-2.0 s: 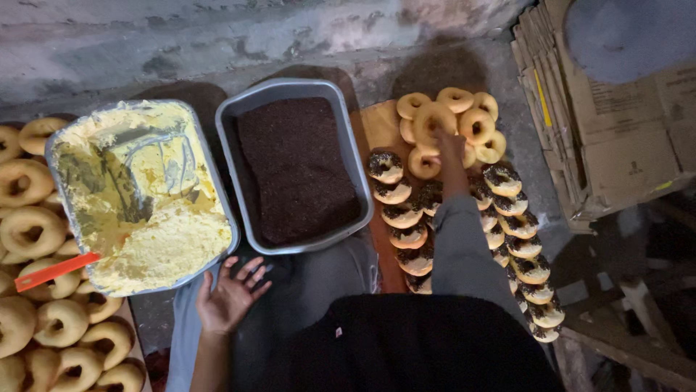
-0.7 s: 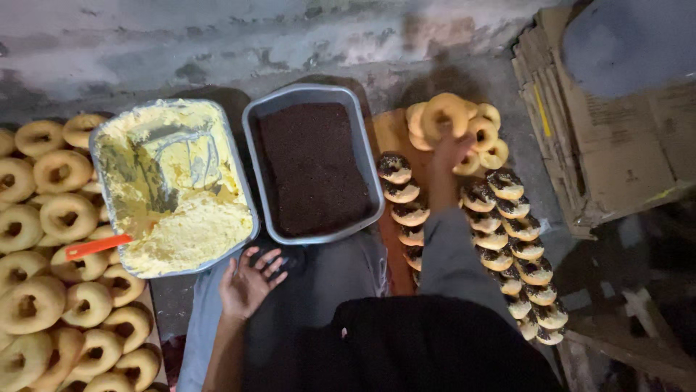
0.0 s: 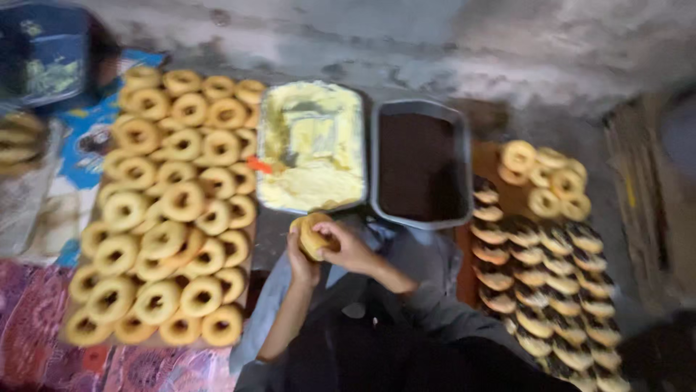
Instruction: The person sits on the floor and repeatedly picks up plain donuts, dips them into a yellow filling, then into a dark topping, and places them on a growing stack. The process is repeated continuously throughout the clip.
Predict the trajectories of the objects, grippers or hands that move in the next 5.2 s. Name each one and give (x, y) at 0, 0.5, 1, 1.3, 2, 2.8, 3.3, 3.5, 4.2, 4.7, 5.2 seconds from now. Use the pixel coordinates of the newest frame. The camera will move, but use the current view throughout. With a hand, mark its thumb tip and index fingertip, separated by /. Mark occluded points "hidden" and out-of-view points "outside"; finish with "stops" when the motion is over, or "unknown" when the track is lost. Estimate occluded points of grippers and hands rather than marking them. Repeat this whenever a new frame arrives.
ring donut: (316, 234) (278, 225) (306, 205) (330, 223) (404, 191) (489, 165) (480, 166) stops
ring donut: (300, 233) (284, 241) (303, 233) (310, 234) (334, 237) (340, 237) (376, 255) (404, 207) (447, 200) (487, 154) (484, 154)
left hand: (292, 229)/(307, 218) (254, 234)/(276, 220) (270, 230)/(294, 217) (284, 227)/(307, 217) (313, 228)/(334, 222) (321, 224)/(342, 219) (371, 229)/(382, 230) (353, 222)/(364, 225) (340, 222)/(356, 219) (344, 222)/(361, 213) (347, 220)/(363, 212)
right hand: (324, 250)/(319, 229) (289, 233)/(277, 222) (304, 233)/(297, 213) (333, 239)/(324, 222) (403, 199)/(400, 189) (500, 168)/(505, 162) (421, 222)/(409, 222) (416, 204)/(411, 197) (473, 194)/(460, 187) (502, 157)/(510, 151) (490, 165)/(511, 153)

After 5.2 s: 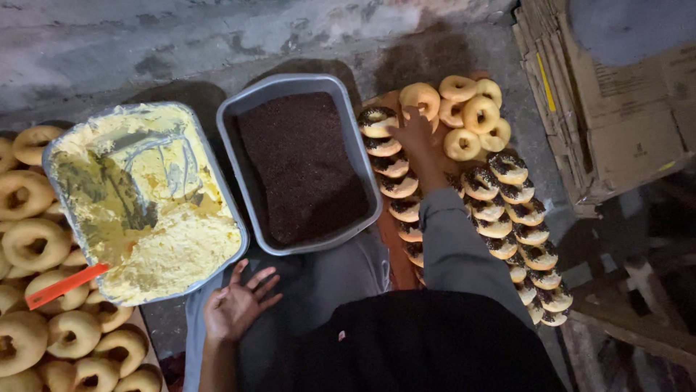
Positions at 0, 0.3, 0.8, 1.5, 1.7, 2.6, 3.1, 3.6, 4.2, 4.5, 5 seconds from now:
ring donut: (420, 101) (420, 101) (420, 101) (413, 100) (383, 106) (143, 278) (139, 304) (166, 306) (168, 317) (176, 305) (296, 206)
ring donut: hidden hidden hidden (431, 87) (371, 130) (132, 338) (146, 329) (157, 335) (188, 334) (199, 330) (240, 300)
left hand: (223, 290)/(246, 262) (223, 290)/(245, 263) (219, 290)/(244, 263) (214, 286)/(240, 261) (231, 291)/(259, 265) (87, 355)/(121, 322) (107, 347)/(129, 316) (112, 351)/(143, 318) (141, 356)/(172, 318) (149, 351)/(181, 317) (207, 309)/(231, 288)
right hand: (388, 132)/(408, 109) (367, 148)/(400, 108) (357, 129)/(381, 93) (420, 88)/(433, 84) (377, 127)/(380, 119) (141, 311)/(127, 294) (150, 322)/(131, 309) (178, 349)/(138, 338) (173, 363)/(150, 353) (177, 359)/(148, 338) (294, 203)/(289, 191)

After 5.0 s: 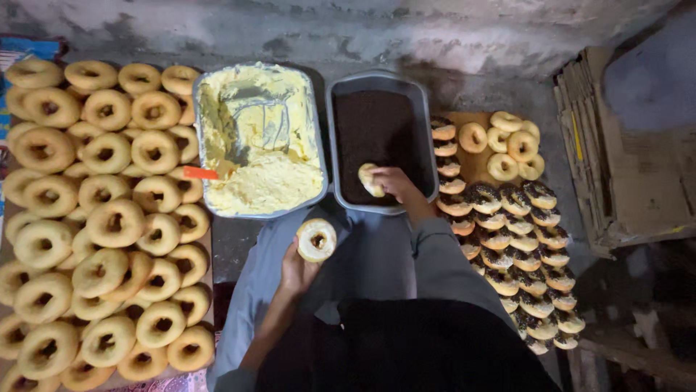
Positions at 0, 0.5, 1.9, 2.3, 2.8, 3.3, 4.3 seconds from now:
ring donut: (372, 180) (447, 190) (483, 181) stops
ring donut: (315, 240) (317, 234) (373, 183) (409, 186) (490, 161) (477, 161) (477, 161)
ring donut: (522, 146) (522, 146) (522, 146) (522, 146) (522, 146) (522, 146) (452, 163)
ring donut: (472, 137) (472, 137) (472, 137) (472, 137) (472, 137) (472, 137) (442, 173)
left hand: (293, 235)/(313, 226) (298, 229)/(317, 220) (274, 224)/(280, 223) (283, 231)/(278, 229) (268, 241)/(267, 254) (263, 244)/(262, 257) (319, 223)/(327, 213)
right hand: (376, 174)/(371, 165) (473, 188)/(463, 178) (379, 178)/(377, 170) (430, 179)/(418, 175) (490, 170)/(498, 161) (507, 149)/(508, 150) (436, 187)/(434, 175)

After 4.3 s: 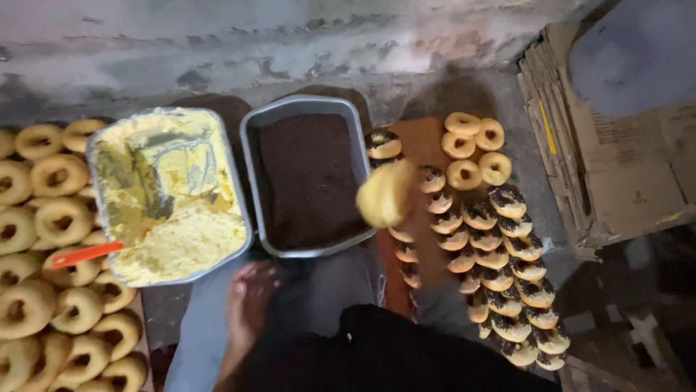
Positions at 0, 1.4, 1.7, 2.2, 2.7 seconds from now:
ring donut: (391, 187) (158, 300) (186, 251) (192, 310) (232, 286)
ring donut: (377, 204) (162, 314) (179, 300) (179, 317) (215, 302)
left hand: (234, 288)/(250, 271) (122, 322)/(147, 297) (134, 322)/(159, 298) (140, 334)/(168, 305) (174, 318)/(205, 290)
right hand: (375, 219)/(373, 205) (158, 314)/(143, 304) (165, 286)/(150, 272) (181, 358)/(176, 343) (210, 339)/(201, 312)

